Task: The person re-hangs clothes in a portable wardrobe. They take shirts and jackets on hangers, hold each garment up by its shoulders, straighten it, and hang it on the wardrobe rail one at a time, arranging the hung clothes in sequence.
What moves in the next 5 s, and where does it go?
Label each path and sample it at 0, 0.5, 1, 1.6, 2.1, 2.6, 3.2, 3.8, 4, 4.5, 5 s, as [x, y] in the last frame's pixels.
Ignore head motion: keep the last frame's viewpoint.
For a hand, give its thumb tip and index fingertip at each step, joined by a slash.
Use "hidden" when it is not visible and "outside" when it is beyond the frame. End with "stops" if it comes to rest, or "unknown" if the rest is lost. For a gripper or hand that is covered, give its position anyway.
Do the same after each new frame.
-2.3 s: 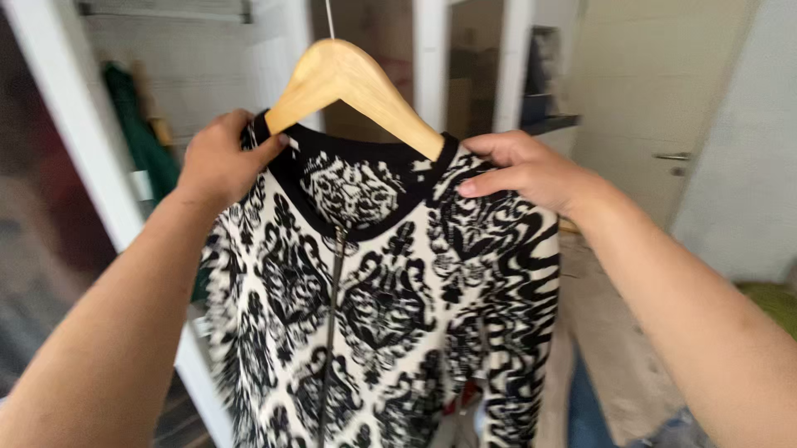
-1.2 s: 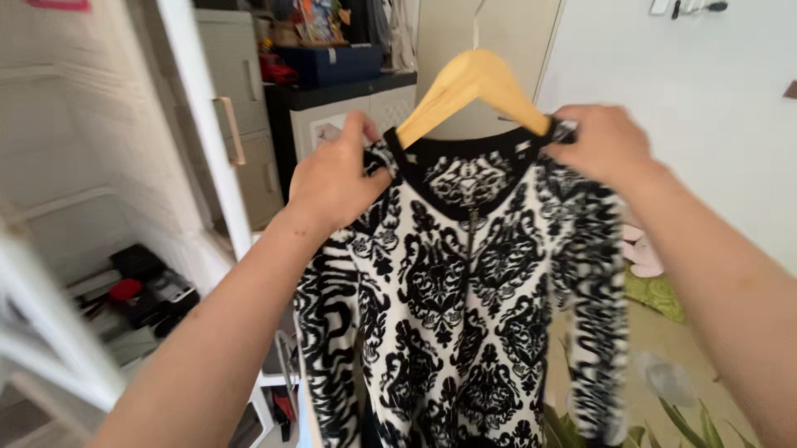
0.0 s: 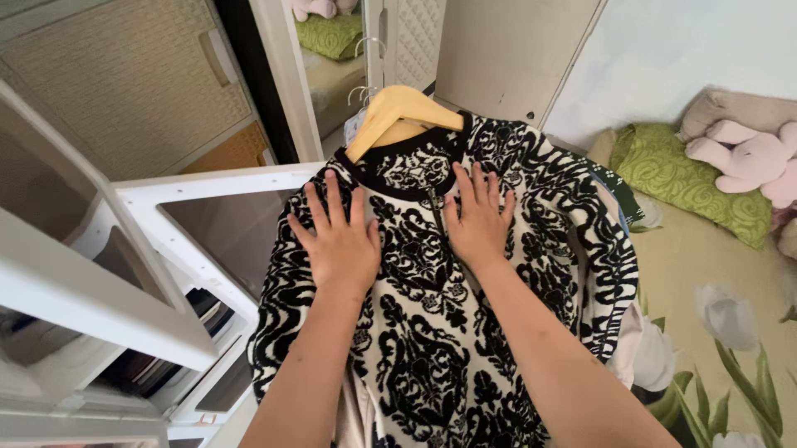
black and white patterned cardigan on hanger: [436, 274] [428, 300] outside stops
left hand: [371, 220]/[355, 187] [346, 245]/[321, 201] unknown

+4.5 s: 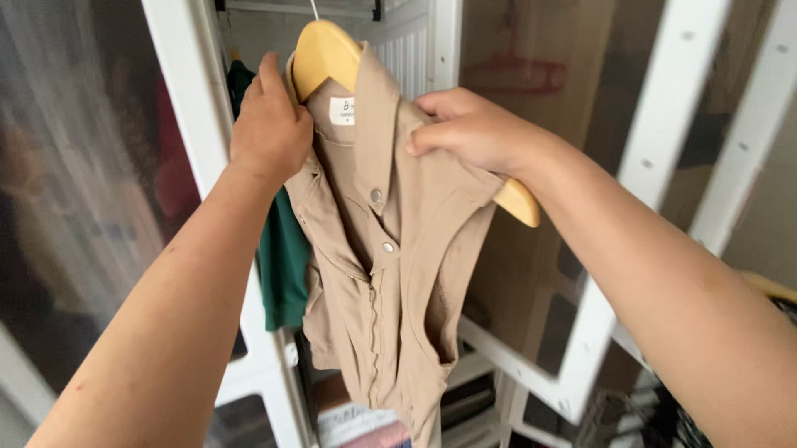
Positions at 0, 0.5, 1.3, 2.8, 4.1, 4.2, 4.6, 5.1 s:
beige sleeveless vest on hanger: [380, 243] [494, 390] outside [748, 398] outside stops
green, navy and grey jacket on hanger: [280, 255] [280, 255] [280, 255] [280, 255] [280, 255] [280, 255] [280, 255] [266, 209]
left hand: [299, 109]/[266, 53] [373, 160]/[325, 126] outside [684, 288]/[665, 266] [359, 227]/[350, 180] [308, 215]/[296, 168] [264, 171]/[247, 142] [254, 79]/[231, 61]
right hand: [412, 144]/[398, 135] [615, 193]/[555, 157] outside [768, 302]/[767, 274] [421, 188]/[413, 155] [378, 168]/[371, 146] [286, 139]/[274, 129] [212, 118]/[213, 111]

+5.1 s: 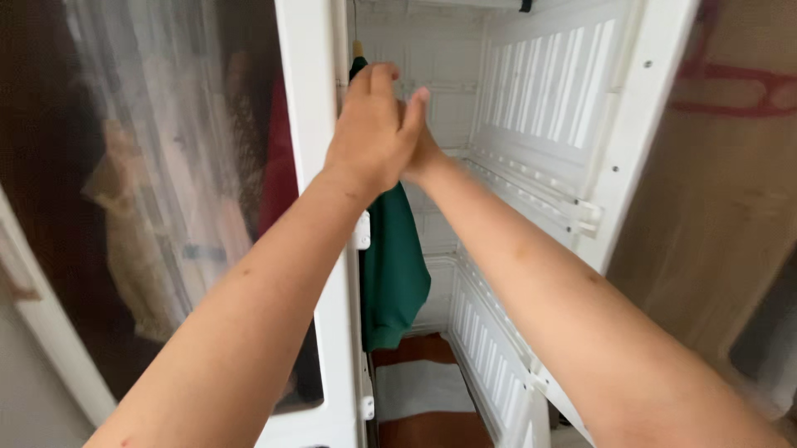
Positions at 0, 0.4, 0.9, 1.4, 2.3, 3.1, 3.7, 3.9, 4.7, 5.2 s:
green, navy and grey jacket on hanger: [392, 243] [395, 235] [409, 219] [453, 219] hidden hidden outside outside outside outside
left hand: [420, 93]/[390, 71] [404, 95]/[362, 78] [401, 98]/[371, 88] [385, 123]/[366, 54] outside unknown
right hand: [351, 134]/[350, 126] [366, 117]/[360, 116] [407, 136]/[405, 144] [527, 178]/[505, 158] unknown

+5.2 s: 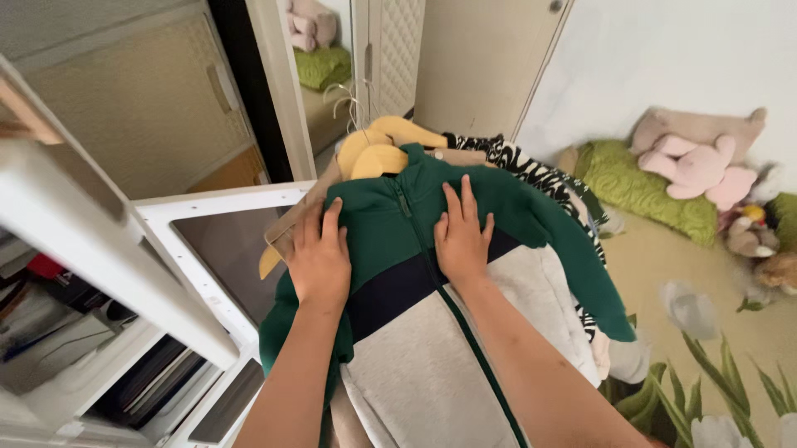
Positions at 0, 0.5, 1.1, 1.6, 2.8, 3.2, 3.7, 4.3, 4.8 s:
green, navy and grey jacket on hanger: [430, 280] [465, 361] stops
left hand: [343, 230]/[336, 202] [251, 323]/[231, 295] unknown
right hand: [445, 215]/[447, 184] [339, 279]/[320, 280] unknown

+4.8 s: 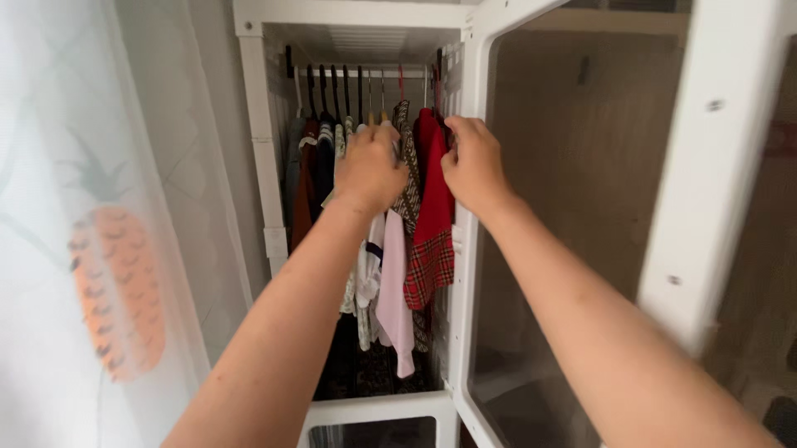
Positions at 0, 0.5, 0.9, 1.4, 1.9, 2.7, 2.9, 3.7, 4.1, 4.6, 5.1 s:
red shirt with plaid trim on hanger: [431, 212] [444, 231] [447, 236] [438, 231] [430, 229] [425, 236] [433, 243] outside outside outside hidden
brown batik shirt on hanger: [407, 168] [407, 168] [394, 196] [394, 196] [404, 200] [402, 206] [402, 219] [550, 246] stops
left hand: [400, 167]/[394, 135] [429, 154]/[422, 128] [423, 149]/[424, 136] [407, 159]/[402, 132] [400, 159]/[395, 123] [400, 152]/[398, 139] [390, 156]/[386, 130] [349, 174]/[343, 115] [590, 319]/[561, 270] outside outside
right hand: [450, 151]/[446, 116] [438, 137]/[443, 130] [437, 142]/[445, 136] [411, 140]/[413, 145] [408, 135]/[405, 138] [422, 147]/[419, 135] [421, 150]/[420, 130] [665, 275]/[534, 179] outside outside unknown

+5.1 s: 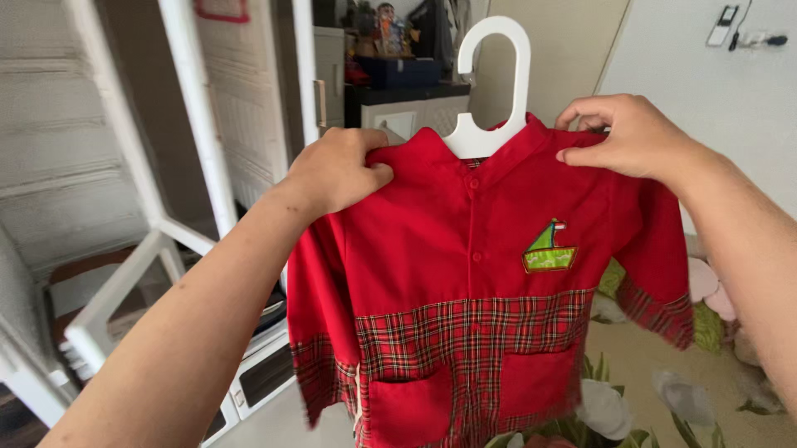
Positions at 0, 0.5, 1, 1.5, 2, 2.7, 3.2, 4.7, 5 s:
red shirt with plaid trim on hanger: [473, 286] [446, 248] [435, 267] [429, 274] [431, 266] [416, 261] [416, 261] hidden hidden
left hand: [383, 174]/[385, 151] [393, 171]/[393, 157] [399, 200]/[398, 191] [405, 226]/[403, 212] [406, 218]/[397, 197] [286, 185]/[286, 142] outside outside outside
right hand: [564, 158]/[562, 133] [515, 174]/[521, 158] [462, 211]/[478, 204] [452, 242]/[465, 223] [450, 231]/[461, 206] [301, 183]/[292, 157] outside outside outside

